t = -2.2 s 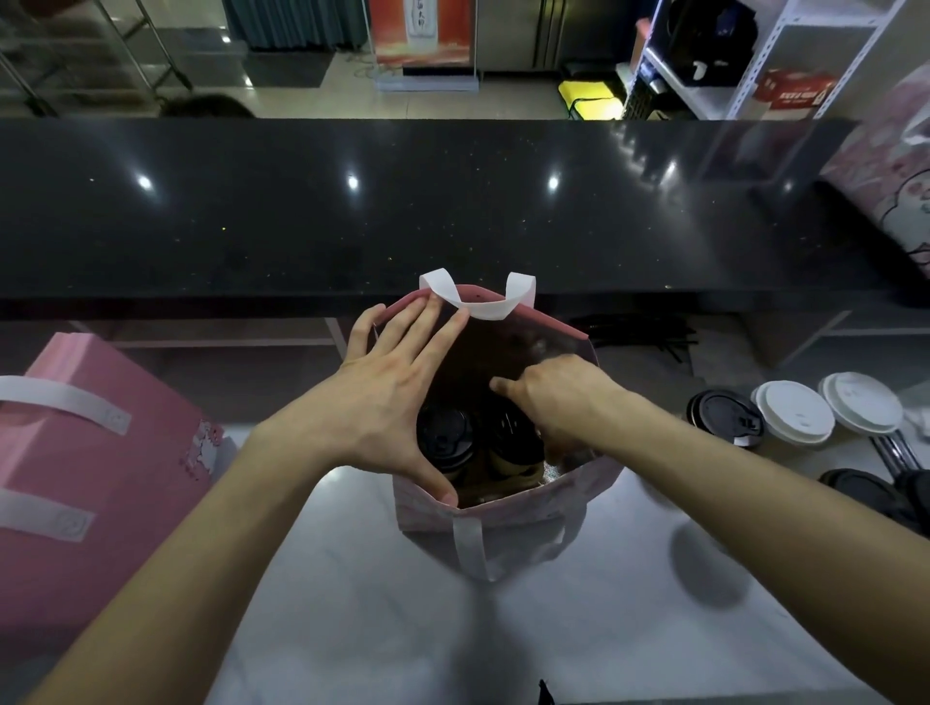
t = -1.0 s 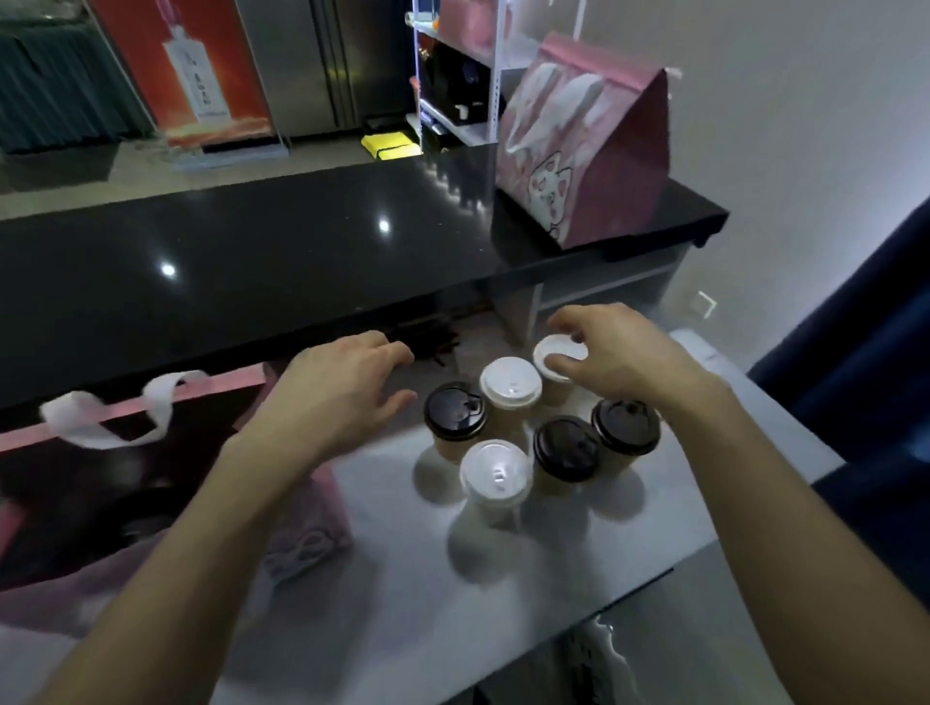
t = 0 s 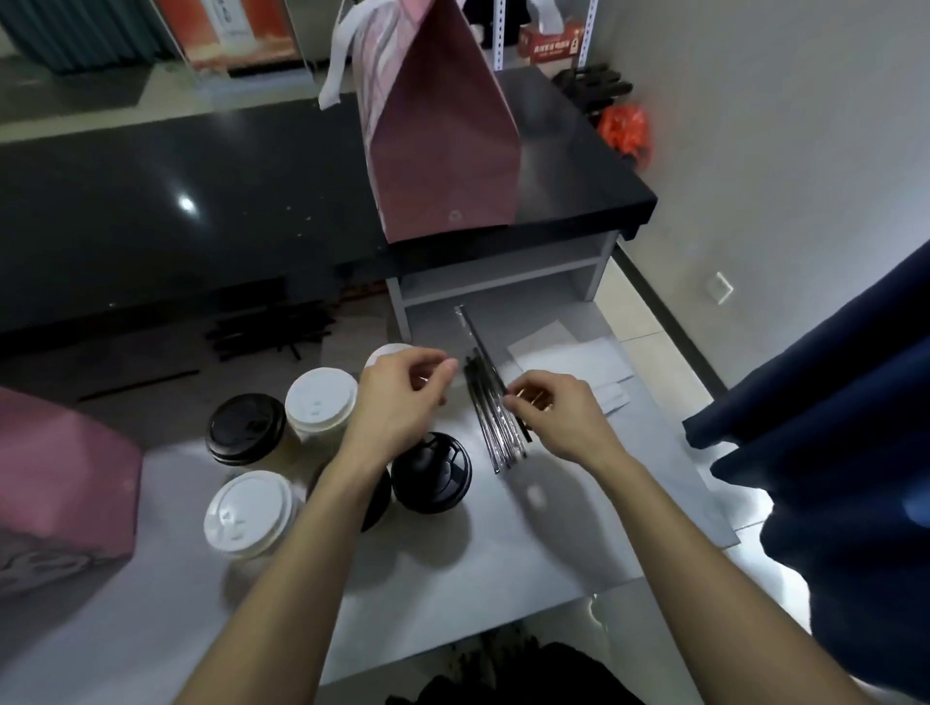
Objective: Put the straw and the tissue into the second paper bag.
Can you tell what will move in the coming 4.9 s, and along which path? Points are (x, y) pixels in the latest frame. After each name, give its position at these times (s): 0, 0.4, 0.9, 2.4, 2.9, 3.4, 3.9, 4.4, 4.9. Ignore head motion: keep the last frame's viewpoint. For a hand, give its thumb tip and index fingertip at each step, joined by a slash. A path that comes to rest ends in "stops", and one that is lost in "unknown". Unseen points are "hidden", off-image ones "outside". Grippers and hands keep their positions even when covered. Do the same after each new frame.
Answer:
wrapped black straws: (491, 371) (453, 374) (471, 370) (501, 313) (478, 323) (481, 322) (522, 314) (512, 333) (508, 343)
white tissues: (589, 363) (589, 363) (589, 363) (572, 332) (515, 337) (521, 346) (562, 344) (555, 326) (531, 340)
left hand: (451, 362)/(452, 364) (452, 352)/(455, 365) (469, 350)/(473, 358) (547, 318)/(522, 309) (509, 336)/(503, 334) (513, 340)/(506, 336) (553, 340)/(548, 338) (513, 325)/(534, 328) (515, 335)/(516, 335)
right hand: (507, 402)/(510, 403) (507, 396)/(516, 406) (525, 410)/(532, 423) (598, 316)/(597, 320) (589, 387)/(582, 383) (590, 363)/(587, 363) (581, 310)/(577, 316) (575, 316)/(579, 310) (536, 355)/(529, 348)

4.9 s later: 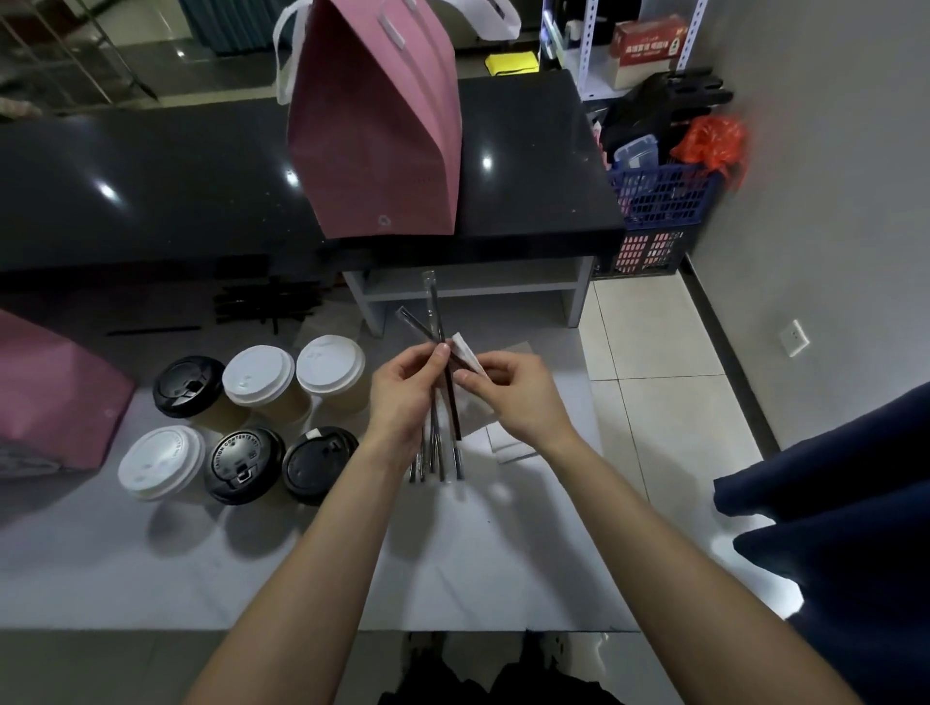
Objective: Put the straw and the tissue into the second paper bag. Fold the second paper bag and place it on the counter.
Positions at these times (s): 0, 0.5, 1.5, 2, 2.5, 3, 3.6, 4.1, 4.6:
pink cat-print bag: (55, 400) (55, 400) (99, 403) (108, 407) (108, 405) (129, 391) (143, 391) stops
wrapped black straws: (440, 356) (296, 305) outside hidden hidden hidden hidden hidden hidden
white tissues: (469, 358) (315, 302) outside outside hidden hidden hidden hidden hidden
left hand: (446, 350)/(450, 350) (287, 313)/(295, 300) outside outside outside outside outside outside outside
right hand: (460, 375)/(458, 366) (328, 321)/(326, 309) outside outside outside outside/(10, 281) outside outside (6, 369)/outside

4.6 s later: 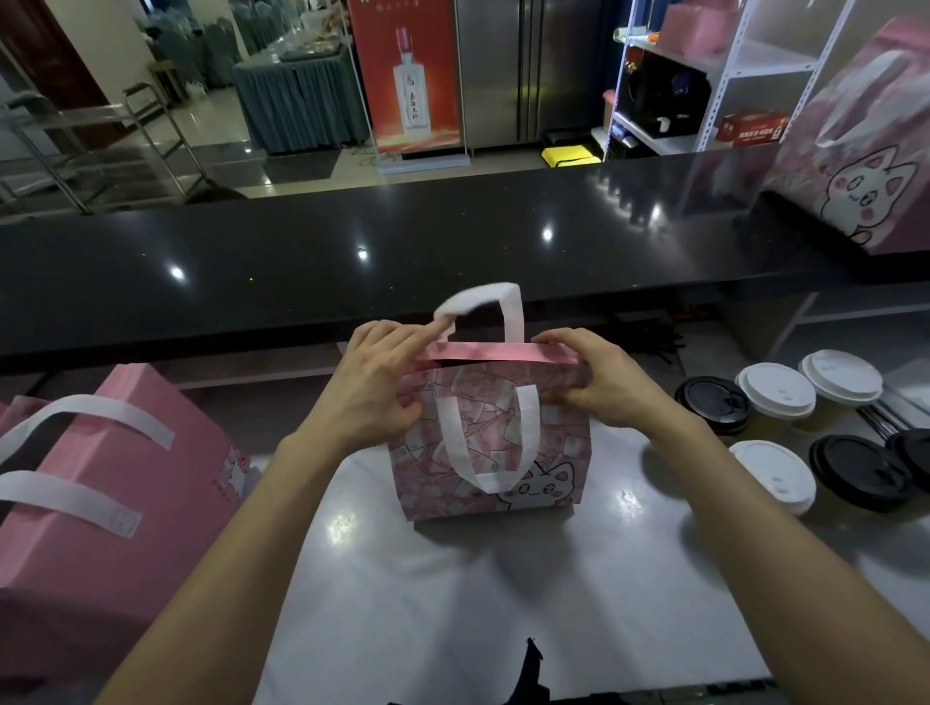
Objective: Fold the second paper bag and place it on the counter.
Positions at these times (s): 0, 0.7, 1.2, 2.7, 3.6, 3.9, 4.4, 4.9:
pink cat-print bag: (490, 433) (485, 432) (487, 433) (485, 447) (490, 454) (489, 450) (481, 462) (463, 483)
left hand: (414, 398)/(440, 312) (406, 381)/(388, 356) (412, 390)/(400, 376) (468, 389)/(469, 390) (411, 405)/(417, 393) (403, 385)/(418, 377) (398, 381)/(377, 367) (447, 606)/(396, 484)
right hand: (544, 397)/(535, 340) (549, 391)/(538, 350) (543, 386)/(557, 362) (498, 390)/(500, 393) (570, 392)/(573, 397) (568, 388)/(567, 391) (534, 442)/(563, 448) (510, 557)/(524, 468)

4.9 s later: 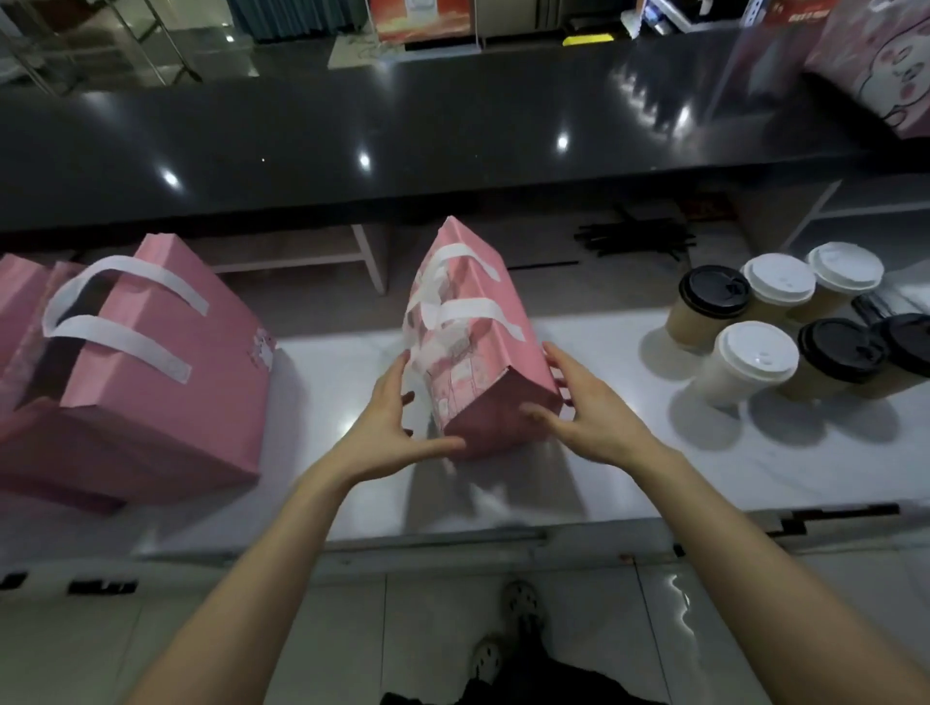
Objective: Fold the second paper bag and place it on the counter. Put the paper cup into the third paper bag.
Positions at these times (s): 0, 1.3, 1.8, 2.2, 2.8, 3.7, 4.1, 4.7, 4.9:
pink cat-print bag: (477, 349) (476, 337) (476, 338) (552, 238) (806, 30) (882, 22) (881, 25) (834, 20) (834, 20)
left hand: (462, 446)/(415, 353) (466, 417)/(426, 357) (468, 443)/(429, 339) (525, 373)/(477, 234) (756, 178)/(712, 33) (853, 116)/(784, 29) (840, 123)/(770, 35) (500, 325)/(478, 286) (388, 341)/(372, 307)
right hand: (518, 407)/(533, 338) (517, 419)/(533, 353) (491, 433)/(535, 340) (577, 364)/(634, 228) (801, 152)/(861, 8) (826, 236)/(820, 205) (817, 237)/(811, 208) (594, 287)/(583, 247) (471, 330)/(470, 289)

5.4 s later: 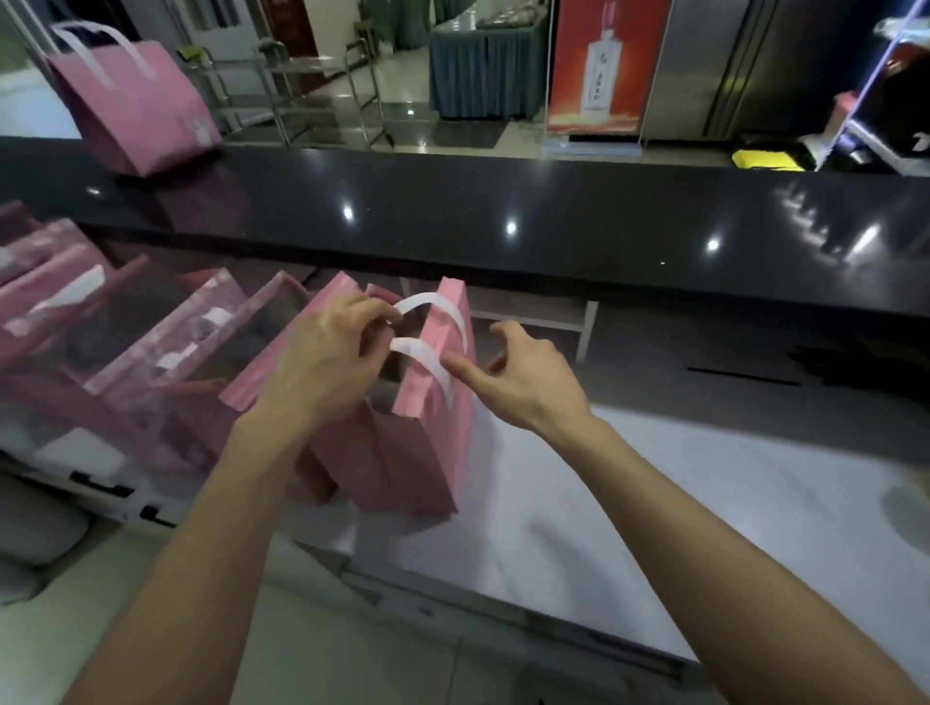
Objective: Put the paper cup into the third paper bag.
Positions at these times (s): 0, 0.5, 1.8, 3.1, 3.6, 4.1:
pink cat-print bag: (400, 407) (469, 396) (771, 429) (809, 459) (807, 456) (825, 459)
brown paper cup with black lid: hidden hidden hidden outside outside (815, 410)
left hand: (389, 330)/(399, 320) (338, 347)/(374, 326) (733, 380)/(743, 371) (859, 406)/(840, 322) (865, 419)/(842, 297) (880, 455)/(859, 297)
right hand: (443, 353)/(494, 338) (522, 354)/(523, 326) outside outside outside (836, 442)/(797, 368)

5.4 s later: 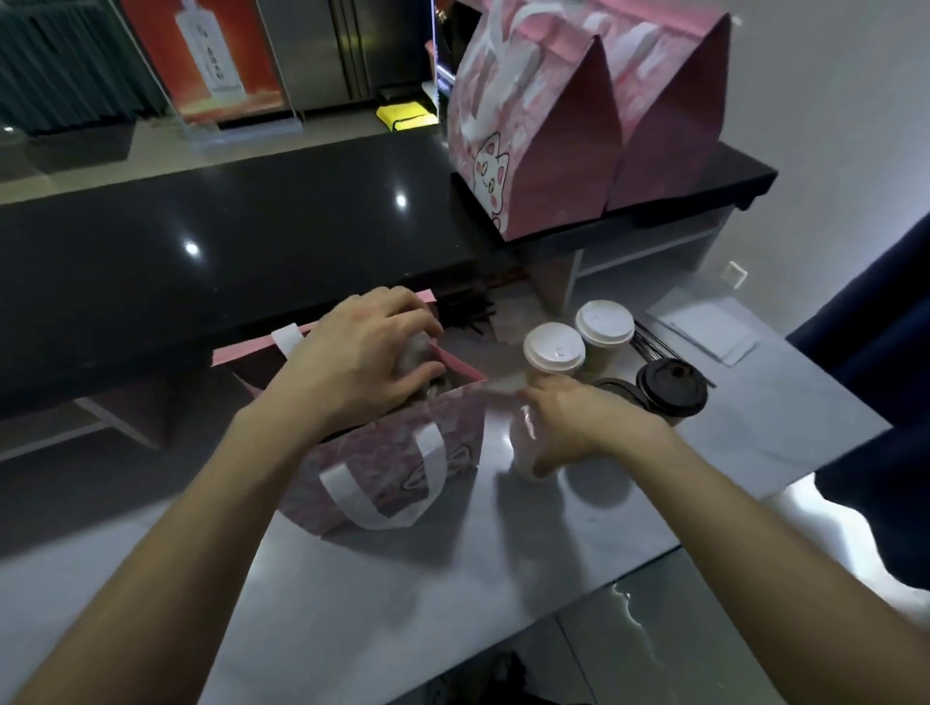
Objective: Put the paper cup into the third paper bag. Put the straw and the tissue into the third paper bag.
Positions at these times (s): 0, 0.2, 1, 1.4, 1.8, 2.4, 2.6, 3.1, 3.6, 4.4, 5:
pink cat-print bag: (381, 436) (370, 434) (409, 427) (405, 430) (408, 431) (406, 433) (405, 432) (407, 434) (403, 431) (294, 437) (294, 437)
white paper cup with white lid: (532, 440) (523, 404) (351, 362) (381, 407) (389, 417) (390, 424) (387, 424) (395, 429) (398, 433) hidden hidden
left hand: (446, 362)/(440, 334) (403, 358)/(402, 330) (322, 472)/(287, 313) (323, 479)/(293, 318) (330, 483)/(298, 321) (332, 485)/(300, 324) (332, 484)/(300, 323) (331, 486)/(303, 324) (336, 470)/(304, 325) (578, 327)/(558, 299) (644, 325)/(626, 312)
right hand: (536, 472)/(524, 400) (507, 428)/(523, 376) (350, 400)/(342, 309) (403, 428)/(377, 372) (413, 427)/(385, 374) (407, 434)/(376, 376) (398, 432)/(378, 377) (411, 438)/(384, 384) (419, 447)/(380, 384) (669, 314)/(670, 312) (706, 361)/(705, 366)

